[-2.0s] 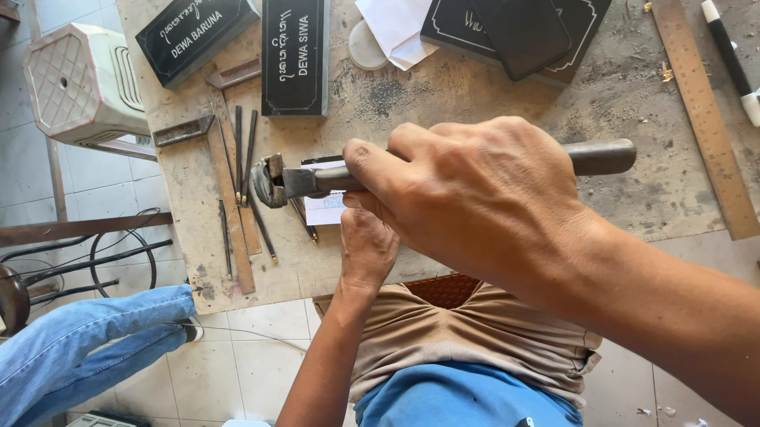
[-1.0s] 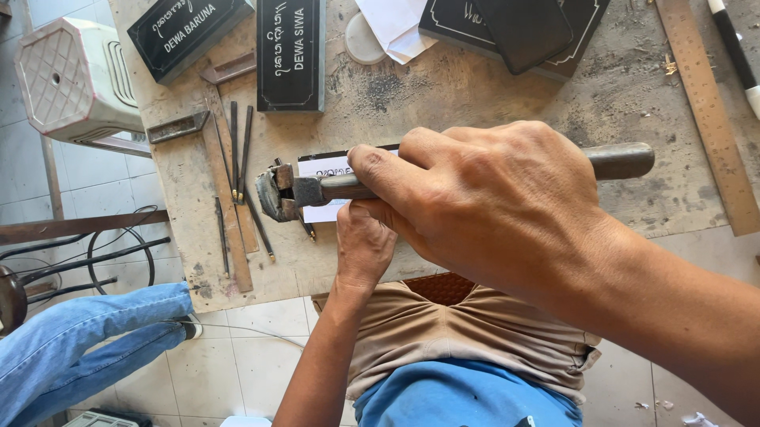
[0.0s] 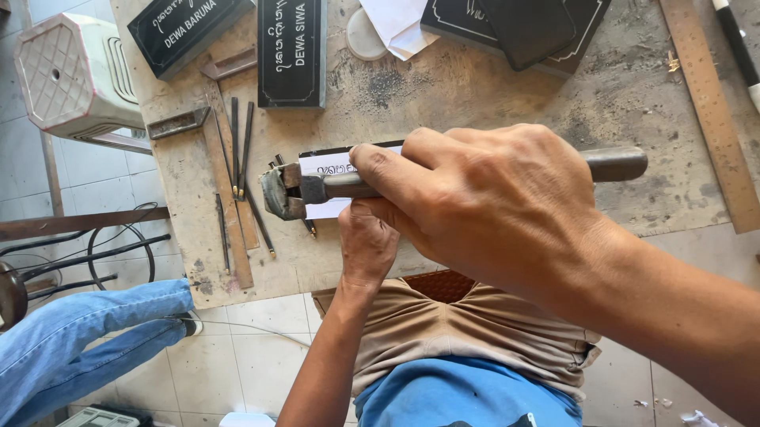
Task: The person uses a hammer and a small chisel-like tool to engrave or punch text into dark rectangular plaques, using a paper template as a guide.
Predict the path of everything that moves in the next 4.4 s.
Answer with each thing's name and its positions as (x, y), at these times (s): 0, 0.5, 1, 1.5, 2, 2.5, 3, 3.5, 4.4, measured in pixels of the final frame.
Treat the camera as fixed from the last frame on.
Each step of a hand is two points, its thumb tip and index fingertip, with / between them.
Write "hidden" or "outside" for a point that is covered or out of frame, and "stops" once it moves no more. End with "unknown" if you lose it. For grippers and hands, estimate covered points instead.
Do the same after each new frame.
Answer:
claw hammer: (354, 185) (381, 188) (383, 175) (376, 178) (426, 159) (431, 150) (404, 197) (402, 209) (403, 201)
black chisel: hidden hidden hidden hidden (323, 210) (282, 229) (356, 211) hidden hidden
left hand: (392, 205)/(388, 213) (397, 200)/(394, 204) (396, 206)/(387, 204) (397, 207)/(389, 199) (356, 197)/(345, 190) (305, 209)/(303, 214) (396, 204)/(381, 187) (391, 201)/(380, 196) (377, 200)/(385, 207)
right hand: (369, 190)/(377, 155) (396, 194)/(404, 158) (426, 157)/(408, 147) (398, 180)/(417, 160) (422, 184)/(416, 133) (417, 159)/(423, 149) (418, 215)/(418, 165) (450, 188)/(433, 177) (448, 180)/(443, 176)

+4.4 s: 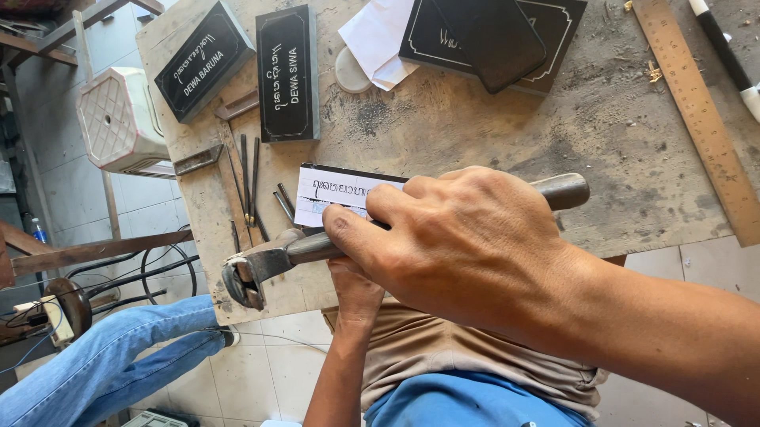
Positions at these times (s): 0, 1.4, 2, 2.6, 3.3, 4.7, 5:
claw hammer: (327, 243) (331, 244) (323, 247) (303, 246) (307, 247) (456, 174) (490, 211)
dark plaque with paper template: (350, 196) (350, 196) (350, 196) (350, 196) (350, 196) (338, 236) (321, 236)
black chisel: hidden hidden hidden hidden hidden (304, 227) (295, 189)
left hand: (354, 225)/(362, 231) (372, 229)/(369, 228) (366, 232)/(360, 229) (383, 235)/(365, 228) (393, 242)/(380, 243) (316, 237)/(319, 234) (298, 208)/(297, 207)
right hand: (369, 221)/(364, 219) (383, 226)/(368, 211) (354, 233)/(361, 223) (356, 222)/(344, 224) (363, 229)/(328, 206) (437, 191)/(443, 193) (465, 235)/(471, 225)

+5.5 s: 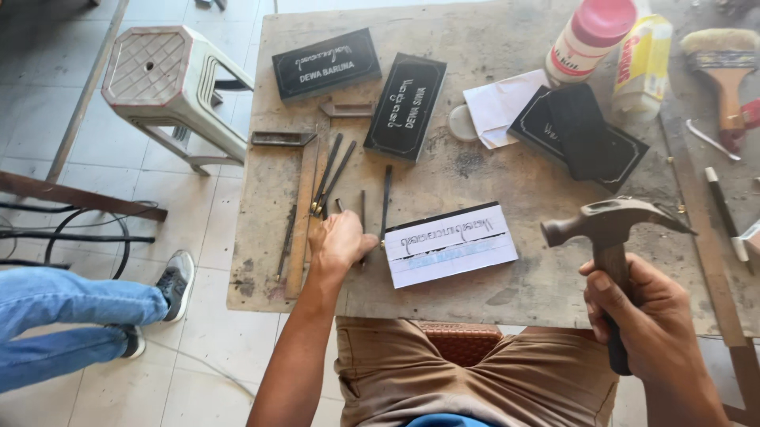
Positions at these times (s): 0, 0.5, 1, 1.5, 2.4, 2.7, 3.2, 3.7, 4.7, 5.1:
claw hammer: (610, 259) (647, 254) (615, 242) (611, 224) (588, 233) (597, 230) (587, 232) (588, 247) (553, 244) (527, 255)
dark plaque with paper template: (449, 244) (449, 244) (449, 244) (449, 244) (449, 244) (449, 244) (449, 244) (449, 244) (463, 236) (456, 236)
black chisel: (386, 202) (386, 202) (386, 202) (386, 202) (386, 202) (386, 202) (386, 202) (377, 193) (363, 197) (363, 197)
dark steel chisel: (363, 219) (485, 219) (491, 230) (494, 229) (495, 227) (496, 229) (495, 228) (365, 214) (385, 256) (361, 219)
left hand: (367, 238)/(354, 242) (498, 236)/(491, 224) (500, 238)/(500, 217) (500, 239)/(499, 223) (500, 240)/(496, 223) (500, 240)/(502, 223) (487, 234)/(497, 206) (372, 214)/(364, 222) (401, 255)/(395, 241) (400, 244)/(403, 238)
right hand: (595, 275)/(584, 274) (614, 273)/(616, 259) (581, 258)/(594, 233) (583, 241)/(595, 219) (569, 247)/(588, 226) (575, 244)/(590, 223) (573, 246)/(591, 225) (573, 260)/(591, 249) (538, 259)/(543, 234) (506, 276)/(512, 278)

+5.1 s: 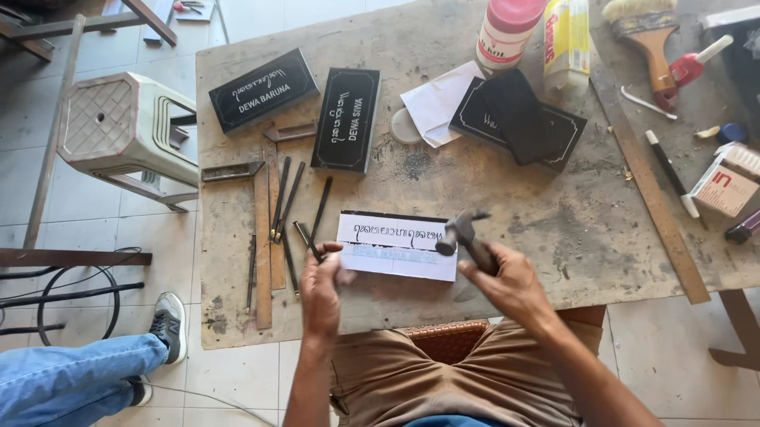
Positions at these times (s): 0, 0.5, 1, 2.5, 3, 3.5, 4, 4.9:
claw hammer: (477, 249) (452, 245) (398, 238) (416, 227) (431, 222) (477, 239) (461, 244) (437, 226)
dark plaque with paper template: (397, 246) (379, 245) stops
dark steel chisel: (310, 242) hidden hidden (390, 243) (399, 241) stops
left hand: (350, 261)/(353, 254) (407, 257)/(395, 243) (392, 268)/(393, 266) (407, 251)/(397, 245) (411, 254)/(403, 242) (404, 256)/(402, 245) (406, 255)/(403, 249) (404, 253)/(407, 235)
right hand: (459, 274)/(467, 274) (451, 261)/(460, 235) (415, 238)/(424, 229) (406, 239)/(417, 213) (419, 239)/(427, 205) (466, 267)/(483, 249) (443, 263)/(451, 248) (418, 249)/(423, 223)

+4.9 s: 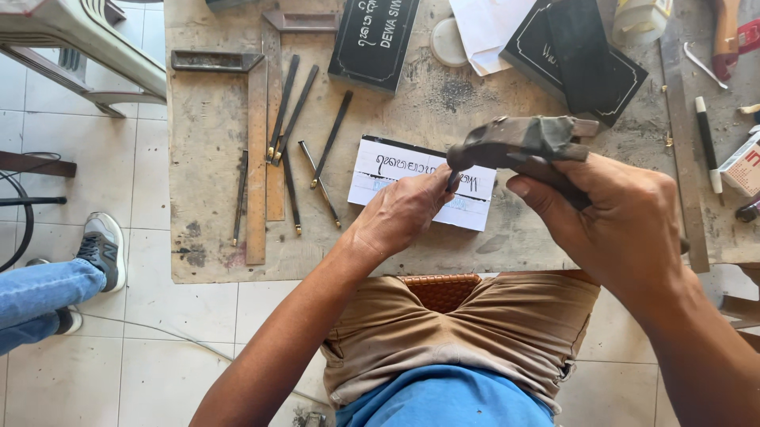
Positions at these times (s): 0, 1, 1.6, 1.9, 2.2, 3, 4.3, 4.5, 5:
claw hammer: (546, 164) (548, 166) (547, 146) (544, 161) (582, 155) (573, 180) (521, 166) (524, 171) (540, 175)
dark plaque with paper template: (422, 181) (422, 181) (422, 181) (422, 181) (436, 186) (453, 178) stops
dark steel chisel: (452, 180) (453, 177) (456, 171) (459, 184) (338, 142) hidden hidden hidden hidden
left hand: (452, 195)/(457, 174) (448, 193)/(448, 183) (450, 191)/(449, 182) (454, 190)/(449, 188) (379, 157)/(370, 147) (456, 202)/(445, 191) (441, 207)/(433, 206) (433, 214)/(438, 216) (446, 204)/(435, 204)
right hand: (514, 190)/(524, 158) (523, 187)/(533, 166) (521, 170)/(539, 151) (527, 182)/(540, 152) (561, 182)/(565, 152) (581, 199)/(581, 166) (554, 166)/(551, 166) (552, 173)/(548, 165) (548, 187)/(557, 161)

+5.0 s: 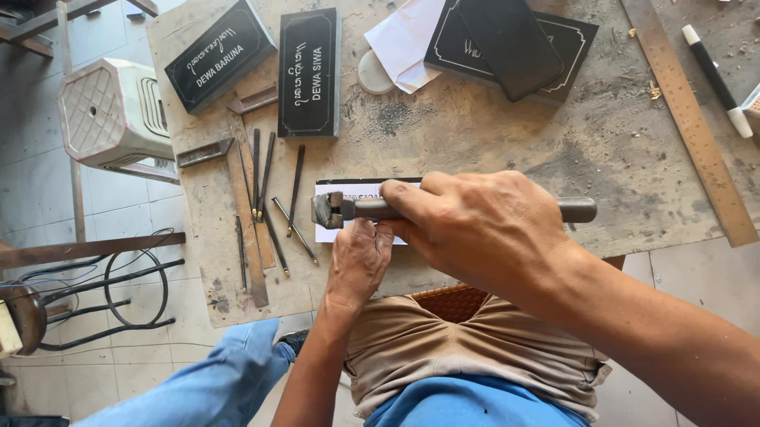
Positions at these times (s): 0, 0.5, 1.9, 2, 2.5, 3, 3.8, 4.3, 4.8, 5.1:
claw hammer: (382, 208) (385, 205) (441, 168) (448, 180) (427, 214) (427, 208) (404, 210) (397, 206) (427, 198) (420, 194)
dark steel chisel: hidden (380, 217) (366, 211) (382, 206) hidden hidden (396, 213) (395, 210) (375, 192) (382, 184)
left hand: (387, 225)/(376, 227) (392, 224)/(382, 211) (384, 219)/(374, 218) (397, 217)/(388, 208) (400, 216)/(390, 207) (399, 217)/(394, 196) (403, 221)/(394, 205) (401, 217)/(389, 194) (391, 209)/(375, 182) (392, 207)/(385, 188)
right hand: (390, 218)/(402, 188) (387, 226)/(399, 188) (430, 186)/(434, 177) (432, 207)/(439, 186) (407, 241)/(425, 210) (409, 235)/(440, 219) (394, 229)/(409, 208) (392, 228)/(400, 200) (414, 224)/(425, 194) (408, 221)/(419, 194)

